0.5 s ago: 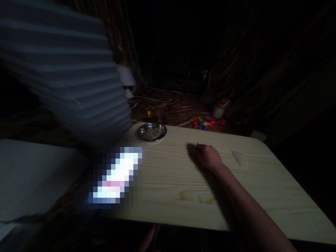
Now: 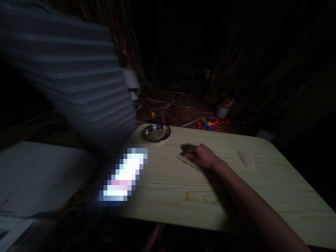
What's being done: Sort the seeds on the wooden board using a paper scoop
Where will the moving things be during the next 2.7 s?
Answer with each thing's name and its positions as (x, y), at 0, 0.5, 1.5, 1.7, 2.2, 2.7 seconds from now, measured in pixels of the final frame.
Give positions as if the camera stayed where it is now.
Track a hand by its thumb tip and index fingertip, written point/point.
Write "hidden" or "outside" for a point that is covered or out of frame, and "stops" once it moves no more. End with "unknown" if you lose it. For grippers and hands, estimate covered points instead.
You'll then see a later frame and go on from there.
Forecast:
clear flat scoop: (188, 162) (184, 182) (211, 208) (211, 210) (195, 206) (193, 214)
large steel bowl of green seeds: hidden (183, 243) (187, 248) (189, 248) (186, 248) (179, 248)
right hand: (186, 156)/(187, 157) (180, 180)/(180, 181) (211, 201)/(209, 206) (212, 203)/(209, 206) (195, 198)/(192, 198) (196, 212)/(197, 218)

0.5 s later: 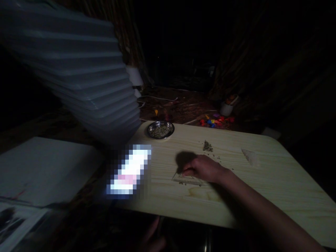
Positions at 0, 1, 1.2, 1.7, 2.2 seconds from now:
clear flat scoop: (187, 178) (215, 204) (215, 206) (199, 201) (197, 209)
large steel bowl of green seeds: (186, 236) (191, 241) (192, 241) (189, 241) (183, 241)
left hand: (159, 237)/(158, 216) (163, 242)/(163, 216) (165, 242)/(165, 216) (160, 240)/(160, 216) (156, 236)/(158, 213)
right hand: (184, 176)/(184, 177) (215, 198)/(213, 202) (216, 199)/(213, 202) (198, 194)/(195, 194) (199, 207)/(201, 214)

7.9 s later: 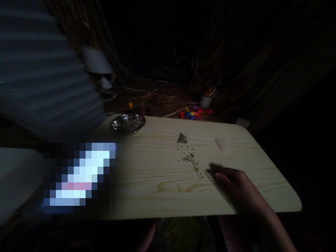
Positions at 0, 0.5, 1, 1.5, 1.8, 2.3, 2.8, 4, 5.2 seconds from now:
clear flat scoop: (216, 183) (214, 196) (208, 199) (203, 196) (204, 197) (204, 199) (203, 199) (200, 203) (181, 204)
large steel bowl of green seeds: hidden hidden hidden (185, 241) (185, 241) (184, 243) (183, 243) (182, 240) (175, 242)
right hand: (219, 175)/(214, 176) (214, 188)/(211, 191) (215, 193)/(212, 198) (210, 190)/(207, 196) (210, 192)/(207, 197) (207, 192)/(203, 193) (208, 194)/(205, 199) (205, 200)/(201, 202) (181, 199)/(180, 202)

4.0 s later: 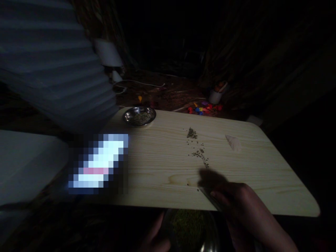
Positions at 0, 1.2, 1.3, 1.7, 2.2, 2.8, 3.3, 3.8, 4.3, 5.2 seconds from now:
clear flat scoop: (211, 198) (191, 197) (184, 203) (200, 188) (226, 195) (212, 177) (201, 170) (220, 166) (220, 166) (226, 173)
large steel bowl of green seeds: (191, 230) (183, 231) (180, 232) (185, 231) (196, 232) (193, 232) (193, 229) (193, 229) (193, 229) (199, 232)
left hand: outside/(174, 236) (152, 236)/(152, 208) (149, 236)/(147, 209) (155, 238)/(156, 209) (169, 234)/(169, 209) (168, 237)/(170, 209) (166, 239)/(173, 210) (167, 240)/(178, 221) (166, 235)/(175, 211) (172, 245)/(177, 248)
right hand: (216, 195)/(212, 197) (192, 192)/(191, 195) (190, 201)/(190, 207) (211, 187)/(211, 194) (238, 195)/(236, 203) (221, 180)/(221, 186) (207, 166)/(207, 172) (221, 161)/(222, 167) (220, 160)/(220, 165) (231, 167)/(232, 174)

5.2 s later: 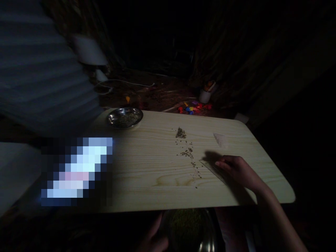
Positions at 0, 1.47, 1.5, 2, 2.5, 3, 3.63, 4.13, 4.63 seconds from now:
clear flat scoop: (213, 171) (214, 187) (213, 185) (212, 186) (214, 189) (212, 189) (213, 188) (211, 192) (204, 197)
left hand: (161, 247)/(167, 250) (163, 242)/(167, 212) (163, 242)/(167, 212) (162, 240)/(162, 213) (163, 240)/(164, 212) stops
right hand: (218, 165)/(219, 171) (214, 179)/(215, 186) (214, 179)/(216, 186) (214, 181)/(216, 187) (216, 182)/(217, 188) (214, 182)/(216, 189) (214, 181)/(215, 187) (214, 185)/(215, 193) (208, 194)/(209, 202)

